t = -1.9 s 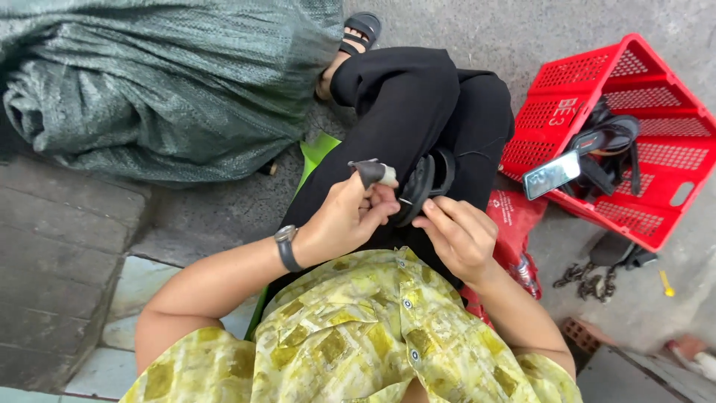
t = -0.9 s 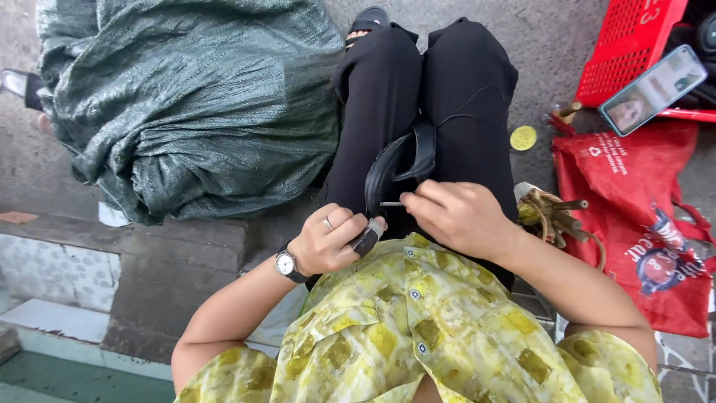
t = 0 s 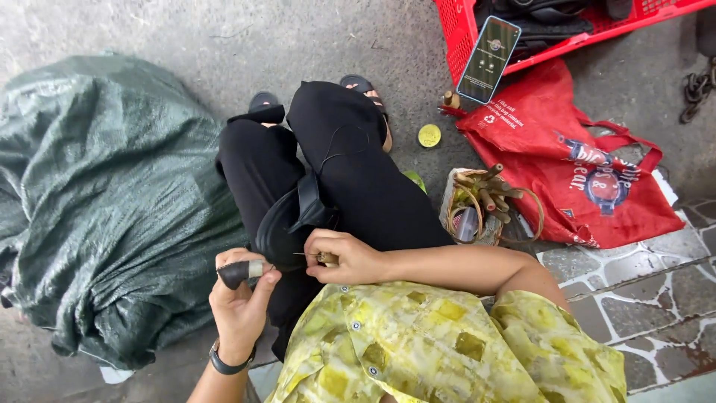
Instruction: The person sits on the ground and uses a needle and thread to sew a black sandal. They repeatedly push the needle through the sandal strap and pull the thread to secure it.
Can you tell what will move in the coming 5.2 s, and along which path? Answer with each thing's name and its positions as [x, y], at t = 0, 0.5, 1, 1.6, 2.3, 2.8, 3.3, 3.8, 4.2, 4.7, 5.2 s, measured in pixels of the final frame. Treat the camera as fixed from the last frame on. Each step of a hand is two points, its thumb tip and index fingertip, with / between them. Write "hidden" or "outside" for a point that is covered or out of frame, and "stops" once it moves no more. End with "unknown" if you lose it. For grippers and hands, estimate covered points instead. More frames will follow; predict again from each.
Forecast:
black sandal: [291, 222] [304, 223] [293, 224] [280, 236] [297, 224] [297, 220] [295, 218] [293, 215] [286, 214] [281, 209] [272, 235]
wooden-handled sewing awl (needle): [319, 257] [328, 255] [357, 230] [363, 273] hidden hidden [324, 248] [304, 250] [285, 248] [290, 252] [295, 255]
thin black thread: [333, 154] [333, 174] [320, 254] [251, 274] [315, 262] [322, 223] [329, 183] [276, 262] [323, 170] [305, 180] [274, 214]
left hand: [275, 271]/[265, 271] [300, 290]/[297, 293] [315, 282]/[306, 286] [315, 333]/[313, 308] [312, 271]/[261, 239] [287, 273]/[289, 292] [276, 276]/[273, 266] [224, 249]/[199, 245] [292, 267]/[260, 233] [298, 262]/[268, 234] [270, 285]/[268, 274]
right hand: [307, 270]/[314, 267] [311, 280]/[310, 281] [334, 253]/[320, 239] [358, 313]/[327, 265] [355, 251]/[339, 233] [321, 272]/[299, 251] [309, 256]/[303, 259] [322, 242]/[296, 239] [311, 242]/[279, 241] [306, 248]/[274, 247] [310, 257]/[290, 251]

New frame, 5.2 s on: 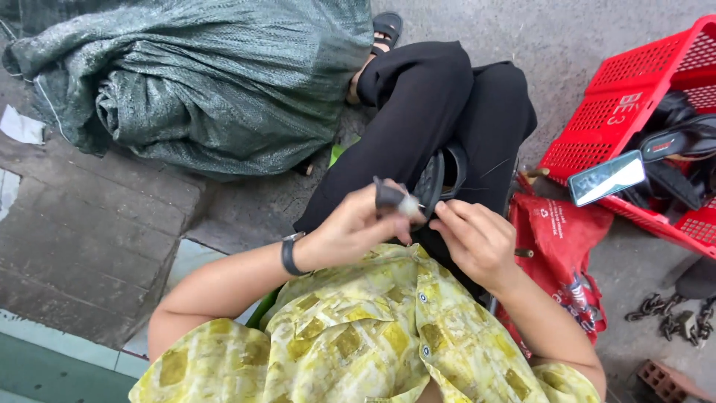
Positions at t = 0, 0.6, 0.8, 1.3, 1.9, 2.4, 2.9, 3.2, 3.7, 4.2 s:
black sandal: [440, 179] [446, 174] [455, 171] [468, 174] [445, 177] [458, 175] [460, 173] [454, 175] [456, 171] [444, 162]
wooden-handled sewing awl (needle): [430, 209] [438, 228] [441, 236] [448, 219] [470, 217] [476, 223] [447, 202] [436, 200] [434, 215] [431, 228]
thin black thread: [487, 170] [502, 164] [512, 164] [509, 175] [439, 212] [444, 212] [405, 196] [507, 194] [500, 201] [479, 207]
left hand: [408, 220]/[419, 210] [421, 214]/[406, 205] [429, 219]/[430, 221] [456, 229]/[432, 238] [415, 223]/[383, 200] [422, 211]/[415, 194] [367, 157]/[369, 123] [424, 218]/[428, 174] [425, 225]/[427, 181] [400, 230]/[381, 224]
right hand: [435, 221]/[436, 204] [466, 226]/[433, 201] [470, 235]/[449, 226] [459, 225]/[455, 215] [462, 245]/[481, 225] [458, 221]/[456, 217] [466, 211]/[448, 190] [456, 215]/[439, 189] [434, 221]/[418, 192] [421, 234]/[427, 210]

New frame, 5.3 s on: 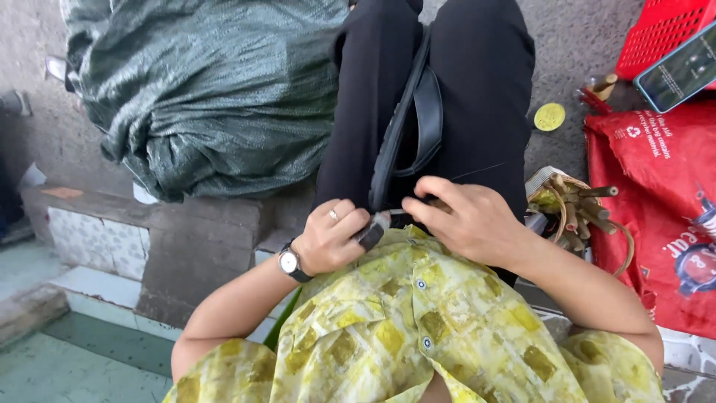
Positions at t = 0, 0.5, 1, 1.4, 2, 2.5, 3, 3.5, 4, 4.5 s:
black sandal: [407, 125] [404, 131] [416, 129] [406, 125] [404, 118] [398, 120] [393, 137] [390, 136] [394, 126] [401, 128]
wooden-handled sewing awl (needle): [409, 209] [423, 219] [437, 229] [401, 216] [407, 199] [403, 209] [400, 220] [366, 217] [416, 215] hidden
thin black thread: [475, 171] [449, 209] [466, 201] [485, 192] hidden hidden hidden hidden [445, 189] [430, 195]
left hand: [381, 221]/[377, 229] [379, 242]/[367, 214] [323, 214]/[354, 221] [379, 226]/[338, 208] [373, 214]/[362, 166] [372, 220]/[363, 180] [362, 238]/[340, 228] [356, 231]/[353, 204] [367, 229]/[357, 243] [378, 236]/[359, 201]
right hand: [426, 218]/[406, 206] [612, 193]/[607, 179] [415, 229]/[407, 228] [387, 213]/[386, 210] [403, 210]/[381, 190] [399, 214]/[369, 199] [390, 229]/[389, 205] [384, 222]/[370, 207] [416, 227]/[395, 216] [597, 180]/[584, 157]

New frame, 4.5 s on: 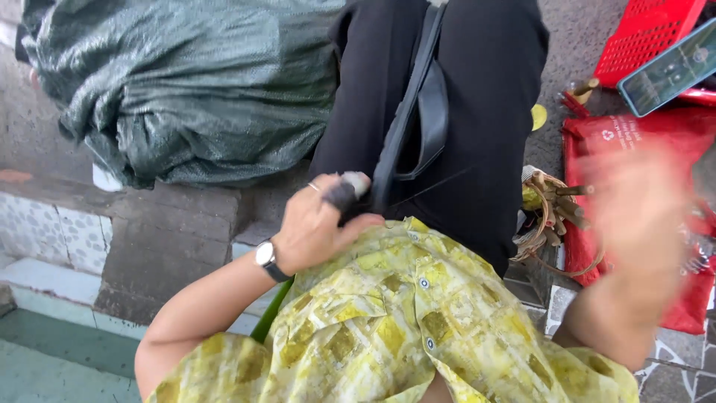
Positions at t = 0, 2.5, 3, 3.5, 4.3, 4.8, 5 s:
black sandal: [414, 114] [406, 166] [402, 168] [419, 138] [408, 135] [421, 120] [420, 113]
wooden-handled sewing awl (needle): hidden hidden hidden [687, 190] [519, 161] [449, 189] [400, 209]
thin black thread: [434, 187] hidden hidden hidden [426, 193] [453, 202] hidden
left hand: [384, 228]/[365, 190] [393, 264]/[385, 176] [392, 259]/[382, 178] [402, 244]/[391, 169] [394, 236]/[382, 162] [401, 227]/[384, 157] [393, 218]/[381, 149]

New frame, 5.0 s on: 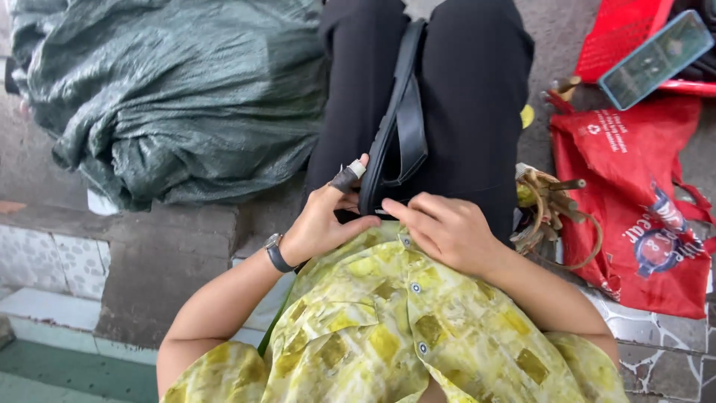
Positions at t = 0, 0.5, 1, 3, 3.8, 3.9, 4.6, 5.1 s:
black sandal: [396, 121] [386, 122] [396, 120] [399, 145] stops
wooden-handled sewing awl (needle): [384, 212] [365, 202] hidden hidden [399, 226] [394, 224] [390, 228] [401, 228]
thin black thread: hidden hidden hidden [443, 207] [357, 199] [360, 208] [475, 210] [482, 209]
left hand: [380, 222]/[363, 157] [367, 213]/[359, 177] [378, 227]/[367, 168] [369, 236]/[341, 238] [328, 118]/[321, 125] [344, 176]/[330, 130] [377, 249]/[353, 234] [384, 242]/[374, 218]
right hand: [410, 220]/[387, 201] [392, 213]/[365, 193] [395, 213]/[361, 195] [530, 218]/[518, 205] [427, 235]/[400, 216] [425, 234]/[396, 216] [397, 236]/[392, 219] [422, 239]/[397, 221]

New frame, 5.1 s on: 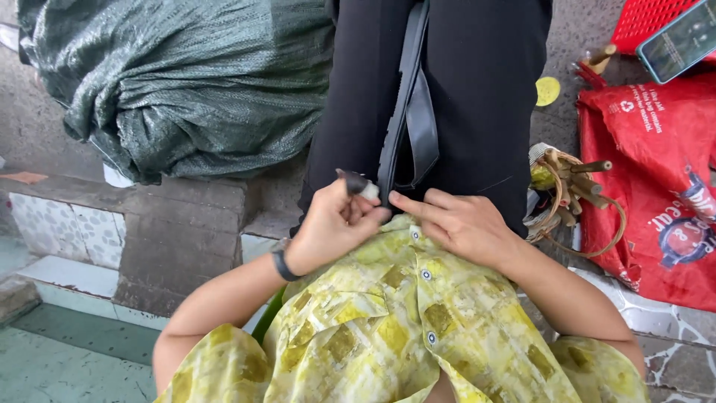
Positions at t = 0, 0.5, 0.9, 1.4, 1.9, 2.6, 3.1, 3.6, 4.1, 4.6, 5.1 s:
wooden-handled sewing awl (needle): [403, 204] [415, 204] [408, 206] [406, 205] [404, 205] [406, 200] [386, 189] [393, 192] hidden hidden hidden
thin black thread: [490, 185] [490, 182] [491, 182] [470, 188] [395, 191] [371, 156] [473, 166] [492, 163] [479, 168] [474, 171] [474, 163]
left hand: [385, 218]/[375, 193] [393, 220]/[390, 188] [390, 226]/[371, 235] [379, 231]/[363, 206] [354, 147]/[385, 171] [351, 71]/[386, 98] [380, 207]/[372, 135] [379, 214]/[352, 184] [372, 210]/[369, 176] [389, 205]/[378, 151] [352, 212]/[369, 197]
right hand: [424, 215]/[398, 196] [431, 215]/[425, 207] [425, 210]/[421, 206] [611, 172]/[597, 162] [414, 211]/[407, 208] [401, 197]/[389, 191] [415, 202]/[390, 183] [402, 201]/[390, 178] [407, 205]/[391, 186] [410, 197]/[381, 178] [398, 203]/[393, 186]

